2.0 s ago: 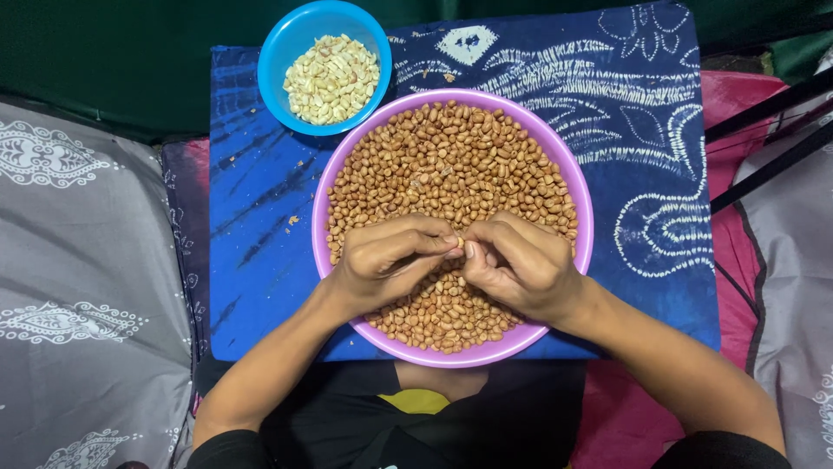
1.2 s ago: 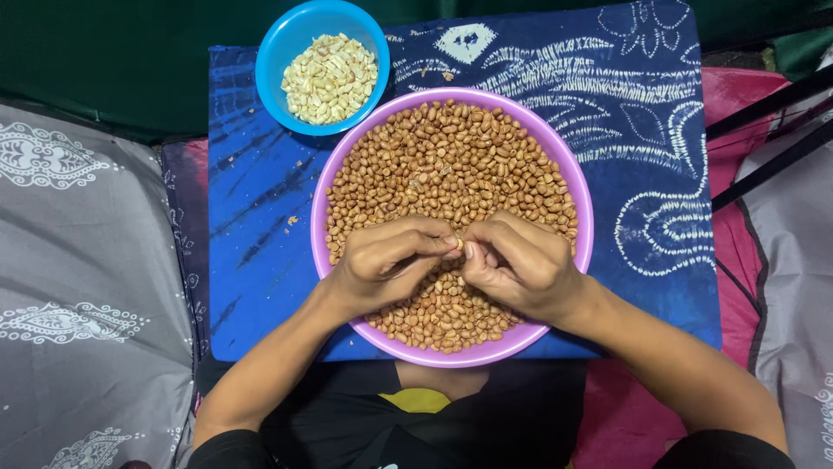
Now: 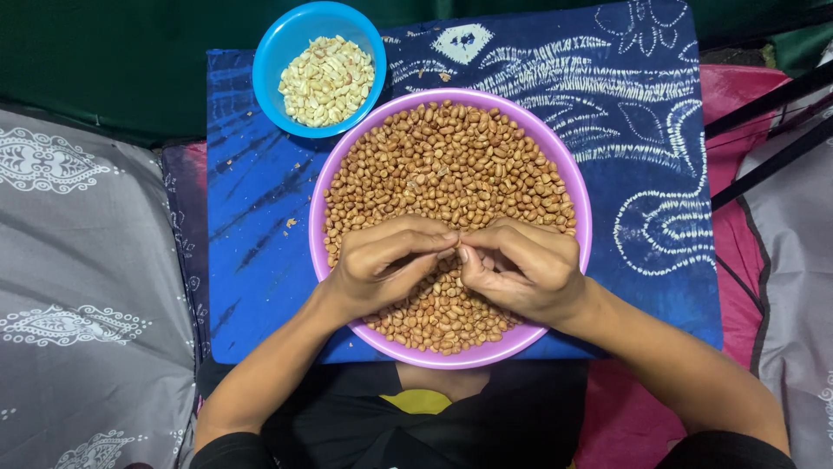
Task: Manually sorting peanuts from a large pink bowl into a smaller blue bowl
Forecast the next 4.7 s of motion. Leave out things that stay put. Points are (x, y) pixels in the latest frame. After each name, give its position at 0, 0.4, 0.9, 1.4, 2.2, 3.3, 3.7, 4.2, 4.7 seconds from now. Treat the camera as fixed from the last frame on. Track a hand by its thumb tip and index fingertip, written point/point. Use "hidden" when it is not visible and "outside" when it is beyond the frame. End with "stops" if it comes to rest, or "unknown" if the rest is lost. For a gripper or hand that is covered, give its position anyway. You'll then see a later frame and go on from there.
left hand: (438, 250)/(450, 249) (438, 249)/(447, 248) (443, 251)/(450, 248) (435, 238)/(446, 227) (441, 241)/(452, 235) (444, 250)/(453, 251) stops

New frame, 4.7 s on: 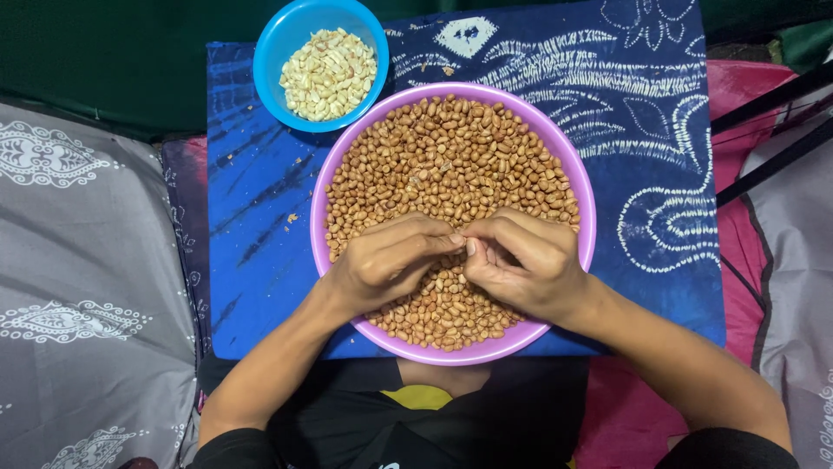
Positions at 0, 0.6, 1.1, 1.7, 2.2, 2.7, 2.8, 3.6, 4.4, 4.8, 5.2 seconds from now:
peanut: (465, 242) (462, 240) (459, 242) (463, 246) (460, 246) (462, 252) (462, 250) (448, 237) (458, 244) (463, 248) (465, 251)
left hand: (446, 247)/(453, 253) (447, 244)/(454, 246) (446, 247)/(453, 246) (446, 249)/(456, 251) (445, 248)/(452, 248) (445, 253)/(455, 250) (449, 251)/(457, 249) (446, 240)/(447, 230) (450, 248)/(455, 243) (454, 255)/(459, 247) (451, 254)/(461, 246)
right hand: (473, 236)/(464, 239) (482, 231)/(462, 230) (469, 243)/(464, 236) (473, 250)/(464, 242) (474, 253)/(464, 243) (473, 258)/(466, 252) (474, 257)/(466, 250) (488, 238)/(480, 267) (478, 250)/(462, 251) stops

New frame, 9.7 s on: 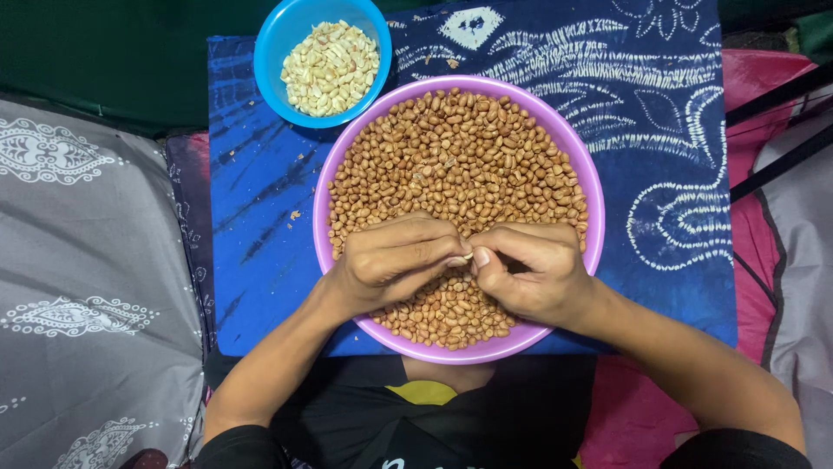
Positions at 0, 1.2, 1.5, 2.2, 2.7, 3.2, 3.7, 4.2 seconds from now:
peanut: (467, 257) (460, 237) (463, 239) (456, 229) (460, 234) (461, 230) (461, 232) (464, 241)
left hand: (454, 258)/(466, 253) (447, 242)/(459, 236) (448, 244)/(458, 239) (448, 237)/(452, 229) (452, 239)/(456, 229) (448, 238)/(457, 230) (449, 243)/(459, 238) (448, 242)/(463, 243)
right hand: (490, 247)/(465, 257) (478, 242)/(463, 238) (476, 247)/(454, 245) (490, 229)/(472, 251) (493, 225)/(512, 264) (476, 235)/(471, 226) (472, 238)/(466, 229) (482, 243)/(473, 237)

